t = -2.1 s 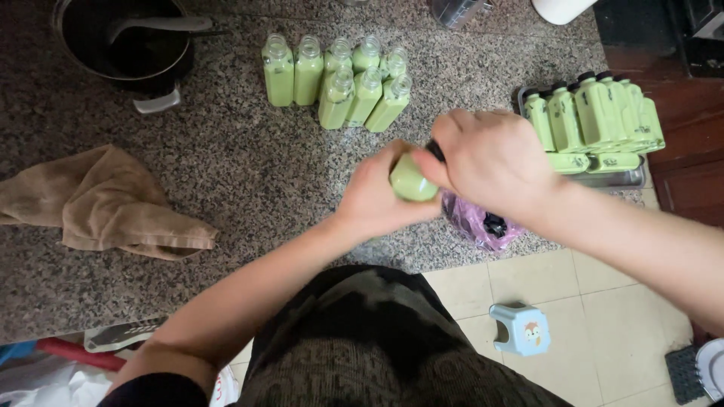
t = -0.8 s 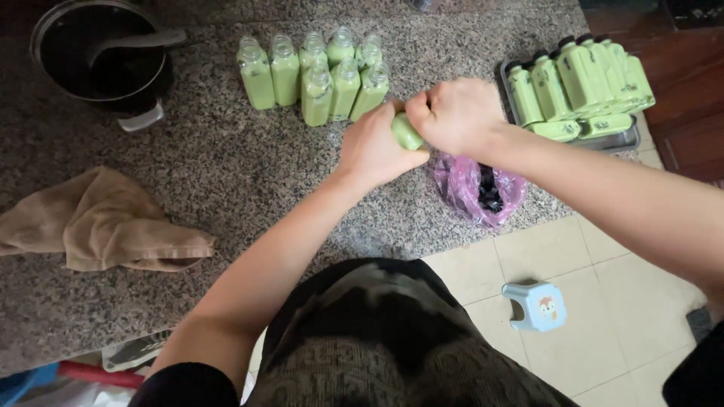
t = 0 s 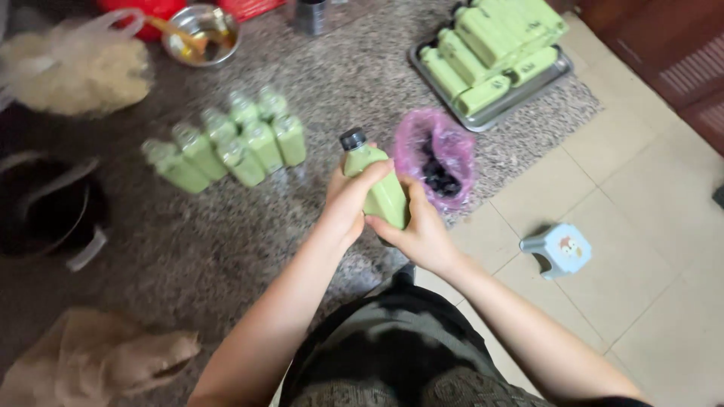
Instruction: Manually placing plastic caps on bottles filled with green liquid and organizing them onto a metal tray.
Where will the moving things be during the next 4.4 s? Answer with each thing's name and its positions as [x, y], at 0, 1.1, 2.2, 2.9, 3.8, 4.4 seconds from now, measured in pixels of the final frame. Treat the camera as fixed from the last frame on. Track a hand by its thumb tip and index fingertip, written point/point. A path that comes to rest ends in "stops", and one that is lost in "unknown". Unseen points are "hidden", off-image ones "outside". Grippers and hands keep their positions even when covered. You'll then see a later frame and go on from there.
plastic bottle of green liquid: [378, 184] outside [516, 11] stops
plastic bottle of green liquid: [242, 162] hidden hidden hidden [221, 156] [234, 186]
black plastic cap: [353, 139] outside outside stops
black plastic cap: hidden hidden hidden hidden [368, 158] [331, 157]
left hand: [395, 161]/[376, 146] [494, 70]/[477, 67] [435, 83]/[420, 74] [346, 207]/[329, 200] [228, 166]/[184, 150] [247, 196]/[212, 177]
right hand: [367, 224]/[394, 180] [527, 15]/[536, 5] [542, 15]/[541, 6] [405, 200]/[387, 190] [369, 162]/[364, 142] [344, 149]/[335, 137]

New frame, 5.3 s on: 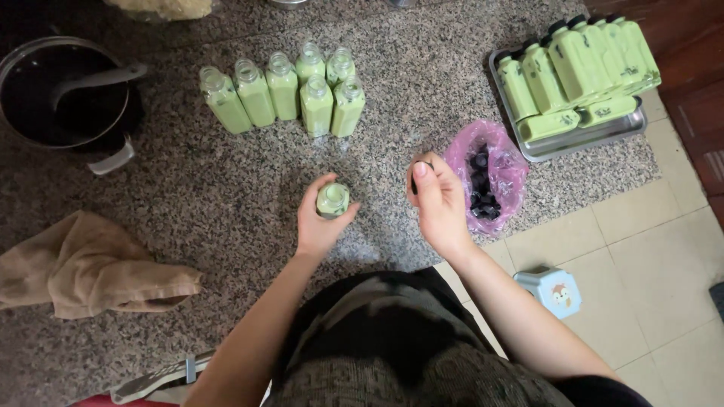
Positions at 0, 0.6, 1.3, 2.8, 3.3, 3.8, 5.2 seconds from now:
plastic bottle of green liquid: [331, 202] [348, 197] [365, 209] [380, 163] [385, 218] [377, 182] [371, 151]
black plastic cap: [421, 172] [393, 165] [400, 190] [414, 126] [434, 172] [412, 148] hidden
left hand: [358, 206]/[334, 176] [374, 210]/[355, 171] [378, 232]/[366, 184] [403, 178]/[367, 138] [408, 245]/[412, 206] [407, 199]/[394, 154] [410, 143]/[395, 113]
right hand: [419, 160]/[408, 189] [384, 183]/[378, 150] [404, 197]/[361, 180] [363, 158]/[437, 123] [388, 208]/[403, 173] [380, 147]/[437, 178] [390, 92]/[418, 125]

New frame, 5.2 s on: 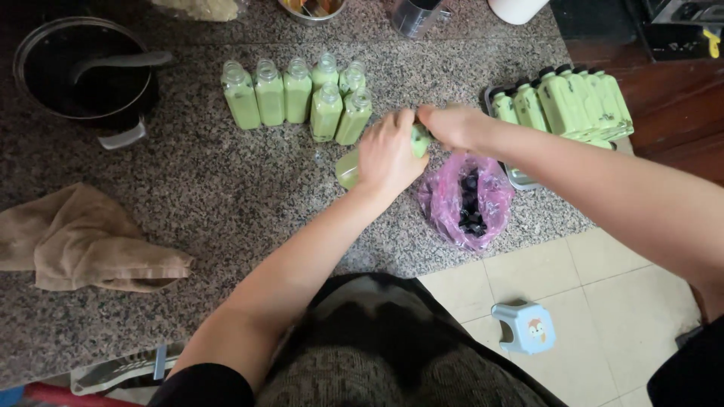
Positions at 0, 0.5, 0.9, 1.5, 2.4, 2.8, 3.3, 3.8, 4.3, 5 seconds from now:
plastic bottle of green liquid: [379, 156] [405, 167] [511, 175] [668, 104] [629, 91] [623, 92] stops
plastic bottle of green liquid: [326, 114] [326, 114] [326, 114] [326, 114] [326, 114] [326, 114] [326, 114] [326, 114] [311, 92] [314, 106]
black plastic cap: hidden [386, 113] [508, 128] [665, 70] [611, 64] [605, 63] stops
black plastic cap: hidden hidden hidden hidden hidden hidden hidden hidden [474, 194] [406, 177]
left hand: [418, 152]/[408, 122] [429, 130]/[404, 128] [477, 167]/[442, 158] [555, 155]/[541, 151] [548, 127]/[526, 105] [509, 128]/[496, 118] [435, 193]/[429, 183] [376, 179]/[376, 172] [327, 114]/[286, 85] [328, 128]/[301, 93]
right hand: [410, 100]/[429, 135] [390, 209]/[414, 167] [500, 188]/[515, 177] [655, 121]/[675, 111] [629, 103]/[628, 88] [639, 97]/[642, 94] [441, 201]/[438, 198] [448, 200]/[457, 185] [482, 194]/[475, 188] [425, 171]/[410, 162]

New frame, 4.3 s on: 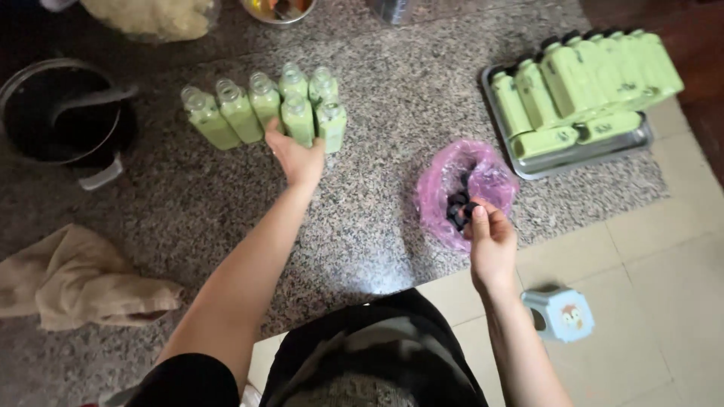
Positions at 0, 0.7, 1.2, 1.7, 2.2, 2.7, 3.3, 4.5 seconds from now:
plastic bottle of green liquid: [299, 122] [298, 138] [323, 201] [323, 207] [295, 215] [287, 229] [301, 234] [331, 242]
black plastic cap: [472, 209] [397, 199] [371, 179] [392, 182] [353, 192] [354, 198] [369, 195] [388, 180]
left hand: [321, 137]/[277, 116] [321, 153]/[292, 122] [355, 219]/[331, 179] [364, 225]/[347, 184] [364, 230]/[356, 179] [360, 234]/[343, 186] [371, 237]/[347, 190] [397, 244]/[401, 201]
right hand: [480, 209]/[473, 202] [415, 193]/[401, 183] [391, 170]/[379, 158] [398, 180]/[388, 160] [351, 207]/[339, 175] [349, 220]/[341, 174] [356, 210]/[371, 164] [377, 190]/[409, 155]

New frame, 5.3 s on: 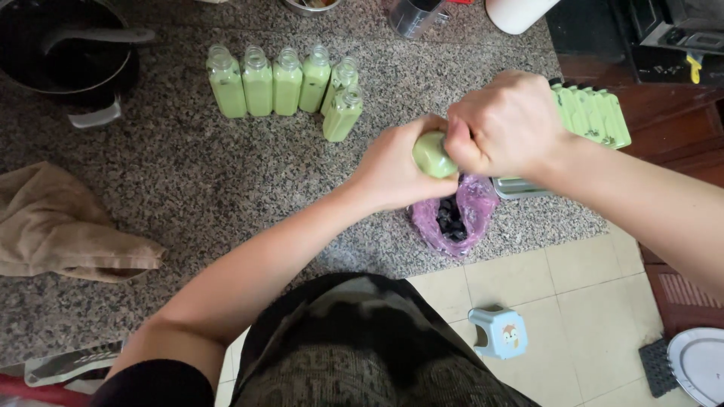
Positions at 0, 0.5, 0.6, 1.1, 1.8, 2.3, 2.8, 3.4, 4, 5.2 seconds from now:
plastic bottle of green liquid: [431, 156] [411, 169] [420, 181] [438, 145] [390, 168] [406, 186] [443, 182] [523, 209] [506, 187] [524, 178]
black plastic cap: [458, 146] [467, 135] [459, 152] [438, 138] [418, 124] [394, 117] [418, 139] [554, 185] [540, 182] [555, 176]
left hand: [445, 204]/[451, 168] [446, 198]/[447, 179] [448, 199]/[447, 183] [461, 156]/[449, 150] [442, 150]/[412, 118] [432, 133]/[416, 127] [407, 174]/[404, 161] [407, 195]/[413, 183] [489, 201]/[484, 189] [428, 181]/[418, 170]
right hand: [446, 152]/[472, 149] [439, 145]/[468, 142] [438, 145]/[469, 140] [442, 119]/[474, 139] [459, 88]/[450, 146] [443, 146]/[424, 148] [434, 214]/[457, 181] [536, 202]/[515, 213] [516, 186]/[500, 200] [442, 190]/[440, 191]

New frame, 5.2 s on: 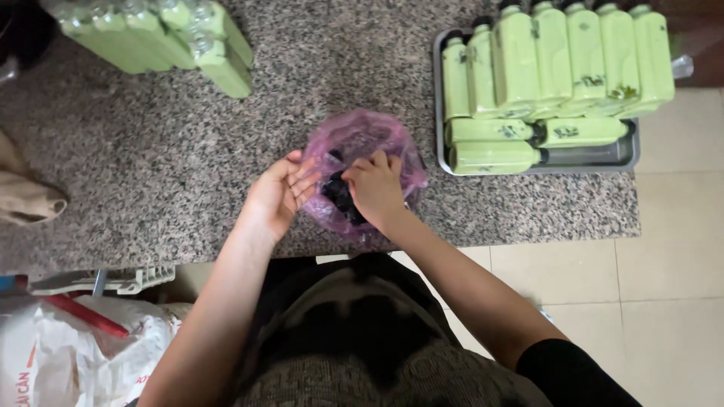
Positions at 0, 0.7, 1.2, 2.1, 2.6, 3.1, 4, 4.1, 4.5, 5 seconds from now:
plastic bottle of green liquid: [224, 68] [224, 68] [204, 73] [135, 183] [85, 192] [62, 220] [40, 257] [42, 253] [103, 188] [83, 262]
black plastic cap: hidden [352, 194] [274, 197] [78, 170] [46, 179] [7, 210] outside outside [61, 173] [57, 236]
left hand: [297, 168]/[298, 154] [226, 136]/[221, 117] [227, 80]/[187, 51] [144, 206]/[127, 155] [104, 219]/[96, 164] [50, 262]/[82, 219] [33, 302]/[55, 263] [44, 294]/[65, 258] [116, 213]/[102, 160] [48, 282]/[99, 264]
right hand: [344, 178]/[344, 179] [339, 198]/[360, 182] [259, 203]/[275, 184] [81, 189]/[71, 149] [44, 203]/[45, 147] [4, 242]/[13, 185] outside outside [22, 171]/[94, 158] [61, 238]/[52, 209]

